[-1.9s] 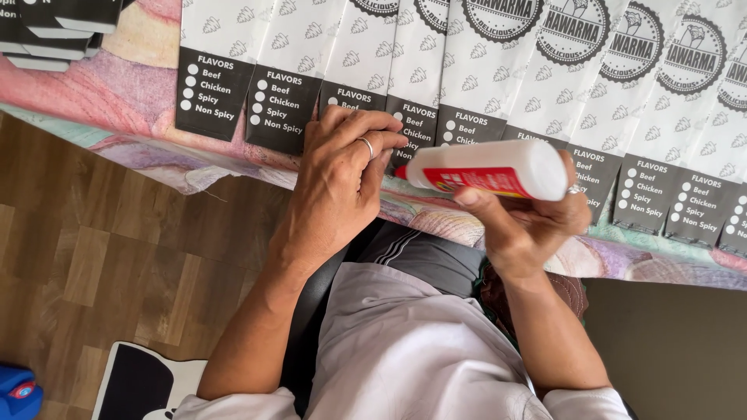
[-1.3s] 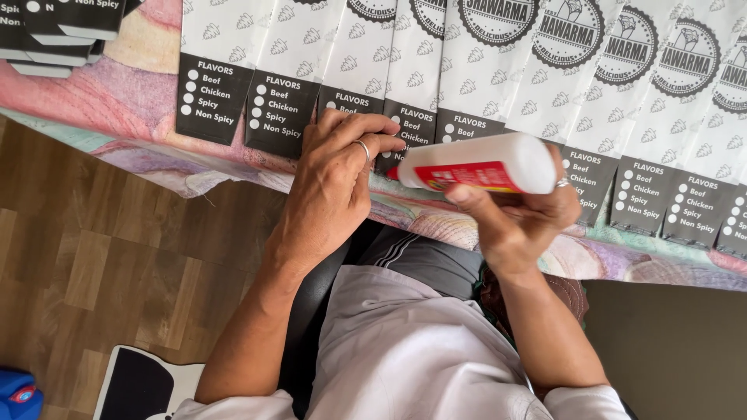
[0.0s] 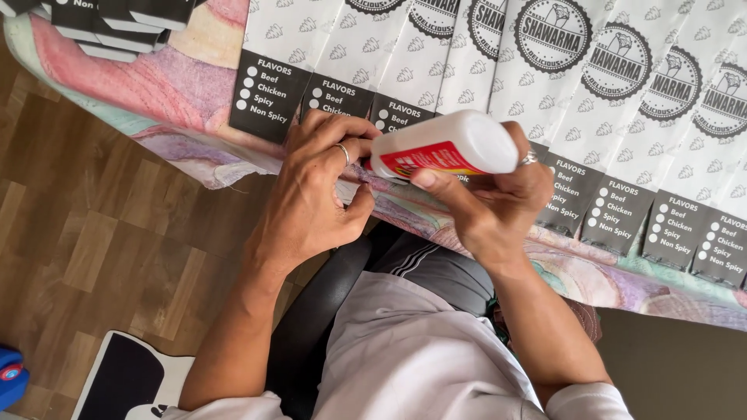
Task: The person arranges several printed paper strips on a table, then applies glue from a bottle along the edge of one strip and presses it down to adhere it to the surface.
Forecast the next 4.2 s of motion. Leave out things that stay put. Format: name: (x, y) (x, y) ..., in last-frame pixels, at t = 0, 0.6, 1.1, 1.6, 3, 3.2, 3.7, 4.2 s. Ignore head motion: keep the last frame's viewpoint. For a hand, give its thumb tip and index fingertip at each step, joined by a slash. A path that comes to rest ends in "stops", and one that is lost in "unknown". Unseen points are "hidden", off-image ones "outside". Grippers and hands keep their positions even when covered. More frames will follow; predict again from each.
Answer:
white glue bottle with red label: (441, 147) (451, 151) (483, 166) (493, 170) (423, 127) (403, 125) (423, 125) (434, 122)
left hand: (360, 185)/(377, 153) (368, 185)/(380, 149) (381, 166)/(381, 155) (352, 155)/(380, 148) (312, 148)/(316, 124) (302, 162)/(315, 119) (296, 168)/(315, 120) (319, 153)/(316, 119)
right hand: (419, 171)/(458, 177) (433, 175)/(459, 169) (456, 186)/(508, 215) (469, 189)/(517, 211) (400, 149)/(448, 177) (379, 147)/(429, 176) (409, 148)/(454, 170) (417, 145)/(451, 164)

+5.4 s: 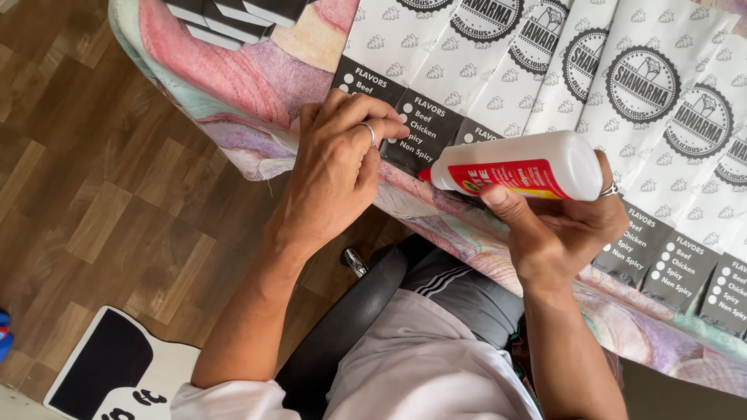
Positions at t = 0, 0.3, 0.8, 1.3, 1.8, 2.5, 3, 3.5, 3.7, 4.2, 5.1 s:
white glue bottle with red label: (516, 168) (476, 140) (521, 149) (409, 108) (410, 109) (397, 99) (453, 113) (436, 114) (441, 119) (441, 123) (591, 247)
left hand: (355, 149)/(404, 137) (354, 152)/(398, 136) (340, 111)/(341, 104) (321, 143)/(340, 107) (317, 151)/(338, 110) (320, 146)/(337, 105) (336, 138)/(337, 112) (311, 128)/(341, 111) (313, 129)/(342, 111) (296, 124)/(341, 113) (264, 209)/(257, 195)
right hand: (486, 183)/(524, 193) (451, 161)/(487, 158) (497, 172)/(532, 164) (385, 131)/(409, 118) (387, 133)/(410, 108) (373, 127)/(397, 102) (423, 137)/(459, 137) (411, 134)/(452, 160) (415, 140)/(445, 143) (411, 143)/(460, 172) (604, 284)/(576, 250)

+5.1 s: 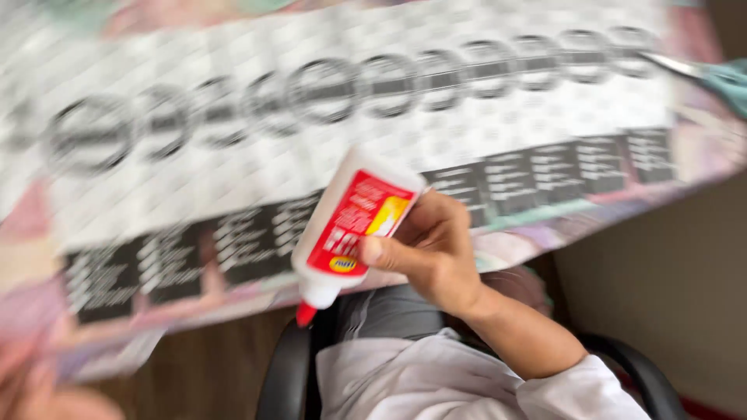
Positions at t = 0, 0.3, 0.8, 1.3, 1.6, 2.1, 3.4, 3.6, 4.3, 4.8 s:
white glue bottle with red label: (355, 224) (586, 184) (746, 161) outside stops
printed shawarma paper wrapper: (638, 93) (638, 93) (638, 93) (638, 93) (647, 122) (651, 119) (694, 117) (704, 115) (738, 122) (738, 122)
printed shawarma paper wrapper: (589, 99) (589, 99) (589, 99) (589, 99) (589, 99) (589, 99) (589, 99) (589, 99) (589, 99) (597, 117)
right hand: (362, 252)/(353, 230) (614, 178)/(609, 163) outside (744, 222)/outside (740, 220)/(746, 209) (736, 211)/(736, 213) (733, 194)/(746, 198) (725, 195)/(745, 198) outside (691, 216)/(696, 208)

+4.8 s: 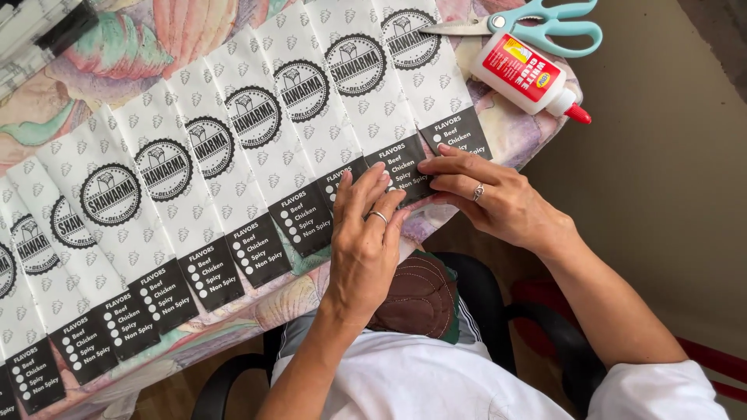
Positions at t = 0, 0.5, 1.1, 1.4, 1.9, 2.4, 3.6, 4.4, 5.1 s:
left hand: (406, 207)/(402, 194) (401, 200)/(397, 204) (397, 196)/(388, 193) (399, 194)/(390, 185) (396, 197)/(390, 179) (415, 187)/(395, 178) (360, 234)/(355, 230) (350, 223)/(334, 216) (358, 220)/(342, 213)
right hand: (431, 193)/(428, 185) (429, 185)/(433, 188) (404, 183)/(423, 169) (418, 172)/(424, 169) (412, 171)/(421, 162) (423, 170)/(429, 171) (386, 225)/(381, 214) (360, 211)/(373, 196) (376, 193)/(373, 196)

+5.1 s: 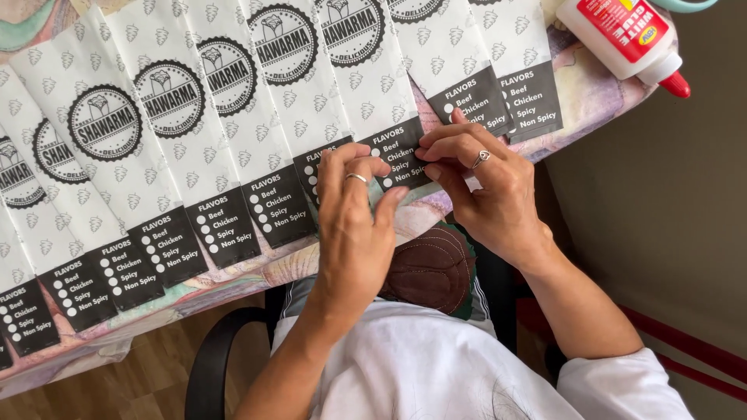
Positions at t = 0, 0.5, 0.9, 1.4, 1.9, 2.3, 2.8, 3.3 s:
printed shawarma paper wrapper: (303, 98) (303, 98) (303, 98) (303, 98) (303, 98) (316, 106) stops
left hand: (401, 186)/(386, 176) (382, 192)/(383, 168) (395, 184)/(386, 167) (377, 195)/(393, 178) (330, 227)/(325, 214) (346, 224)/(341, 225) (339, 213)/(333, 226) (334, 215)/(324, 209)
right hand: (429, 157)/(428, 160) (428, 161)/(427, 158) (435, 158)/(428, 161) (440, 161)/(412, 162) (392, 199)/(365, 192) (379, 216)/(371, 208) (373, 200)/(377, 208) (369, 192)/(377, 192)

